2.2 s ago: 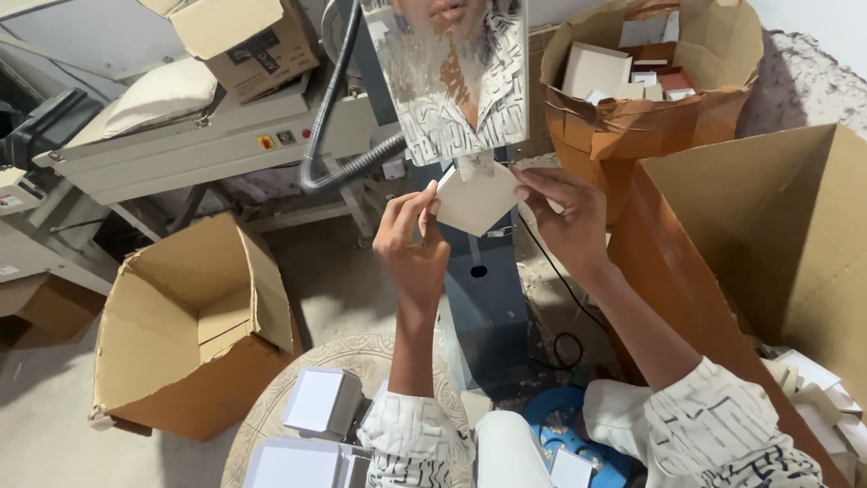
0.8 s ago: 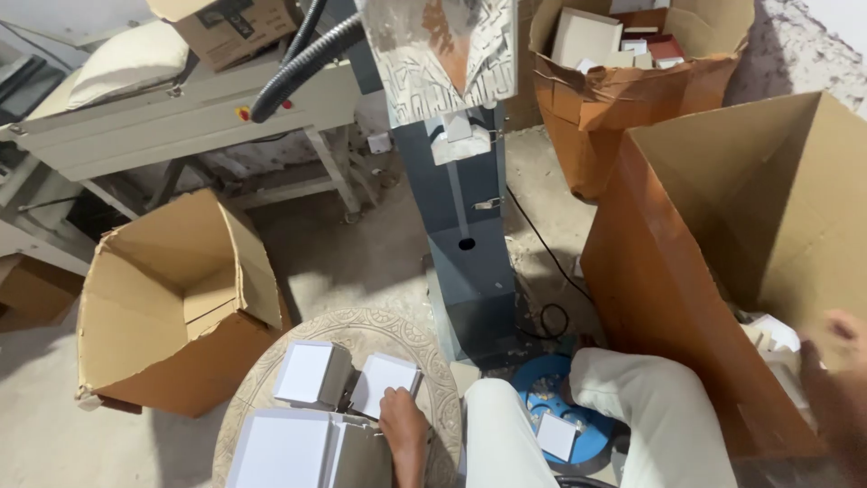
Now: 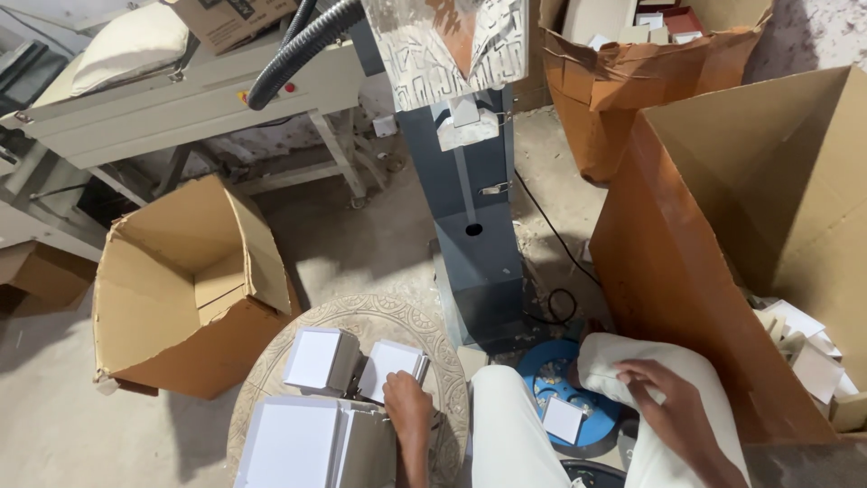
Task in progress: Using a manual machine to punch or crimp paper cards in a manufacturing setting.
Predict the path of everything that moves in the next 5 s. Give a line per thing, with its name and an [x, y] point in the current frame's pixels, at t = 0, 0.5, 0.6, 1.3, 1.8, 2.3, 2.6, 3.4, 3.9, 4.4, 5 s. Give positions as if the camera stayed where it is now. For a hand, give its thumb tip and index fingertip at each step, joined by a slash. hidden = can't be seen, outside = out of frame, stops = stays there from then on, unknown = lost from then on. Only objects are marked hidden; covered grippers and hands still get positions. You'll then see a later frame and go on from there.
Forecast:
small grey-white card tray: [393, 369] [475, 316] [494, 273] [474, 148] [485, 128] [468, 150] [471, 149] [470, 141] [471, 141] [468, 142] [475, 142]
left hand: [413, 390]/[409, 385] [444, 334]/[439, 335] [453, 288]/[451, 285] [424, 154]/[432, 121] [440, 153]/[455, 131] [416, 154]/[418, 129] [431, 155]/[440, 127] [424, 147]/[423, 117] [414, 156]/[425, 127] [424, 145]/[422, 126] [426, 149]/[426, 127]
right hand: [631, 385]/[619, 365] [551, 331]/[546, 297] [531, 290]/[522, 250] [525, 140]/[504, 109] [512, 124]/[514, 75] [514, 137]/[497, 109] [508, 144]/[499, 112] [503, 133]/[499, 105] [497, 115]/[504, 91] [500, 128]/[537, 99] [517, 137]/[527, 121]

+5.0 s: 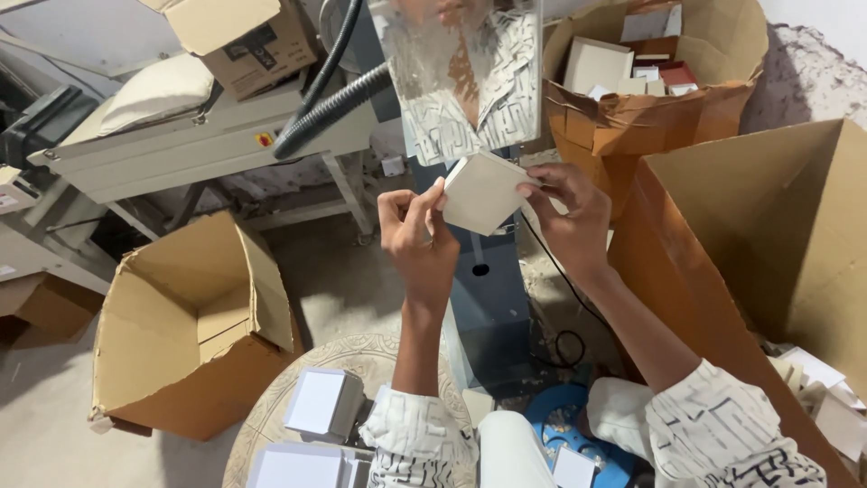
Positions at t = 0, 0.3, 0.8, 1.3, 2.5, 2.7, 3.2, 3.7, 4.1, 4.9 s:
small grey-white card tray: [484, 192] [482, 192] [593, 228] hidden hidden hidden hidden hidden hidden hidden
small grey-white card tray: hidden hidden [390, 417] [390, 417] [444, 393] [503, 305] [485, 191] [481, 190] [467, 189] [467, 192]
left hand: [438, 199]/[438, 180] [434, 198]/[434, 181] [433, 314]/[427, 297] [415, 441]/[410, 431] [428, 409]/[422, 400] [453, 304]/[451, 299] [438, 196]/[445, 165] [433, 198]/[441, 169] [421, 200]/[428, 177] [416, 207]/[423, 178]
right hand: [523, 188]/[533, 173] [528, 188]/[532, 175] [659, 244]/[670, 242] [821, 347]/[834, 339] [591, 360]/[586, 335] [531, 317]/[521, 274] [527, 187]/[511, 154] [515, 185]/[506, 154] [507, 181]/[504, 151] [513, 181]/[495, 161]

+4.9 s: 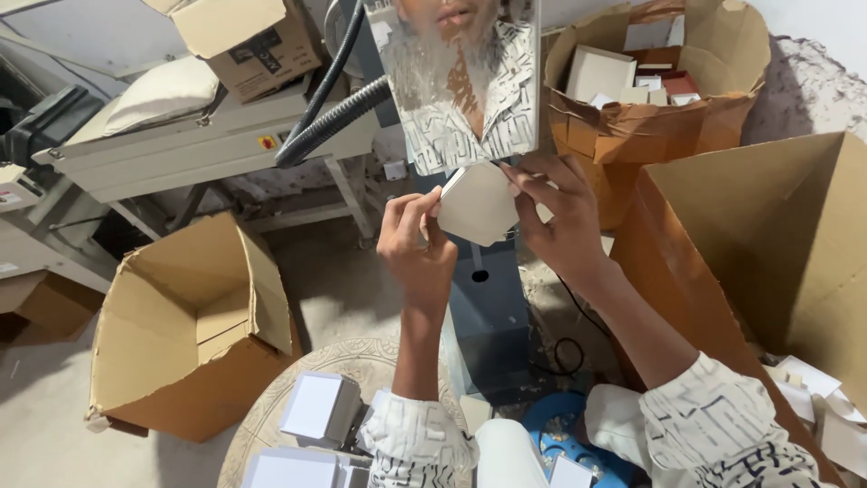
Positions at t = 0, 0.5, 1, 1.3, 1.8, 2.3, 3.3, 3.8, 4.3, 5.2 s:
small grey-white card tray: [478, 202] [487, 199] [484, 205] [485, 207] [484, 209] [488, 201] [808, 317] hidden hidden hidden
small grey-white card tray: hidden hidden hidden hidden hidden hidden [391, 424] [430, 416] [503, 207] [500, 194]
left hand: [425, 215]/[434, 187] [443, 209]/[448, 185] [436, 212]/[442, 187] [436, 215]/[443, 188] [439, 211]/[441, 191] [441, 210]/[441, 190] [412, 432]/[410, 428] [426, 434]/[419, 422] [454, 216]/[451, 193] [460, 211]/[478, 179]
right hand: [524, 191]/[506, 171] [526, 190]/[518, 172] [525, 197]/[511, 172] [522, 192]/[515, 168] [518, 195]/[509, 170] [524, 199]/[524, 177] [831, 339]/[858, 351] [657, 356]/[653, 338] [546, 213]/[542, 180] [537, 197]/[529, 171]

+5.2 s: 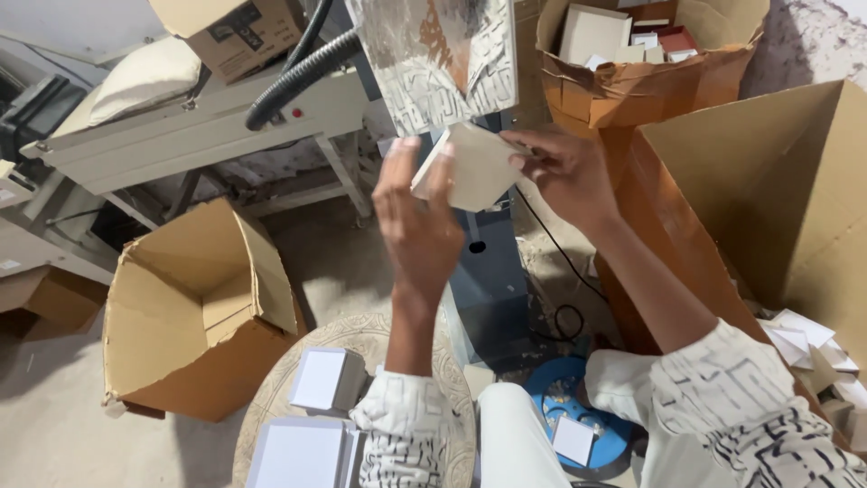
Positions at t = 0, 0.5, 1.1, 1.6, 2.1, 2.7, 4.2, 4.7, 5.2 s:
small grey-white card tray: hidden hidden hidden hidden hidden hidden [395, 395] [446, 359] [476, 189]
left hand: [430, 186]/[444, 152] [413, 190]/[416, 162] [427, 194]/[443, 161] [416, 189]/[418, 160] [426, 185]/[432, 162] [415, 185]/[414, 160] [413, 415]/[414, 414] [437, 399]/[426, 383] [425, 197]/[421, 169]
right hand: [512, 169]/[502, 142] [506, 164]/[492, 137] [504, 166]/[492, 136] [507, 166]/[485, 139] [495, 156]/[496, 127] [508, 176]/[505, 151] [705, 322]/[701, 311] [562, 351]/[553, 325] [514, 179]/[512, 142]

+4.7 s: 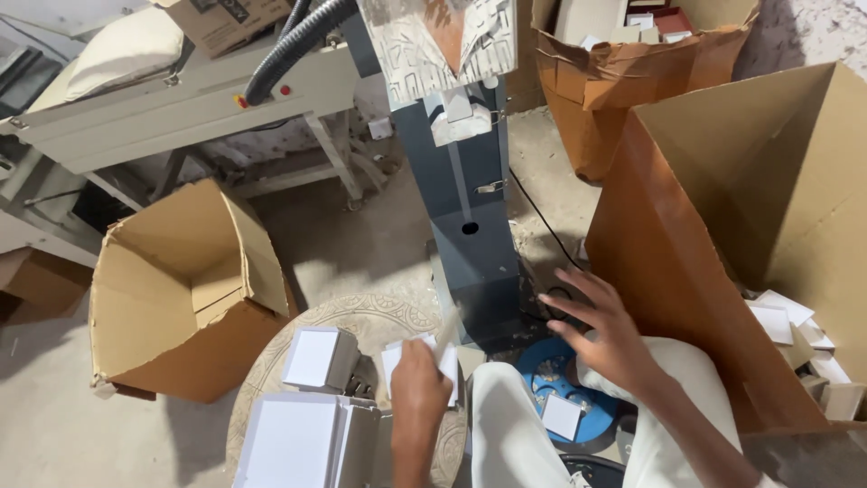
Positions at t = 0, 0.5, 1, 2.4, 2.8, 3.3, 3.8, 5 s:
small grey-white card tray: [444, 335] [480, 162] [477, 158] [464, 143] [465, 149] [467, 139] [470, 153] [552, 207]
left hand: [435, 373]/[425, 357] [430, 170]/[426, 140] [422, 180]/[430, 137] [417, 164]/[424, 135] [414, 168]/[417, 135] [423, 166]/[428, 137] [418, 171]/[416, 147] [441, 276]/[435, 271]
right hand: [558, 327]/[550, 302] [517, 154]/[516, 116] [521, 150]/[504, 118] [498, 135]/[498, 110] [501, 140]/[495, 114] [500, 136]/[508, 97] [513, 150]/[510, 127] [622, 221]/[632, 207]

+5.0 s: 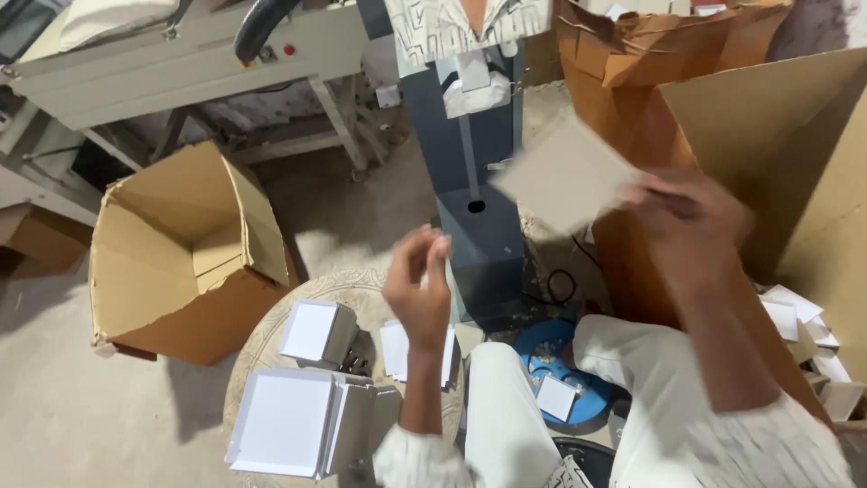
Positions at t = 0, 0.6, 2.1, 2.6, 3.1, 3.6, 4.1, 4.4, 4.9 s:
small grey-white card tray: hidden [430, 349] [492, 116] [503, 106] [487, 115] [504, 115] [473, 116] [475, 122] [490, 113]
left hand: [442, 247]/[436, 242] [449, 368]/[432, 370] [438, 119]/[445, 88] [453, 123]/[467, 86] [434, 120]/[437, 90] [448, 118]/[466, 89] [417, 135]/[421, 104] [418, 130]/[422, 106] [437, 131]/[447, 102]
right hand: [643, 193]/[654, 177] [767, 280]/[777, 274] [538, 113]/[523, 68] [535, 111]/[527, 82] [529, 104]/[516, 73] [509, 112]/[509, 75] [516, 109]/[513, 76] [513, 109]/[511, 76] [516, 105]/[513, 66]

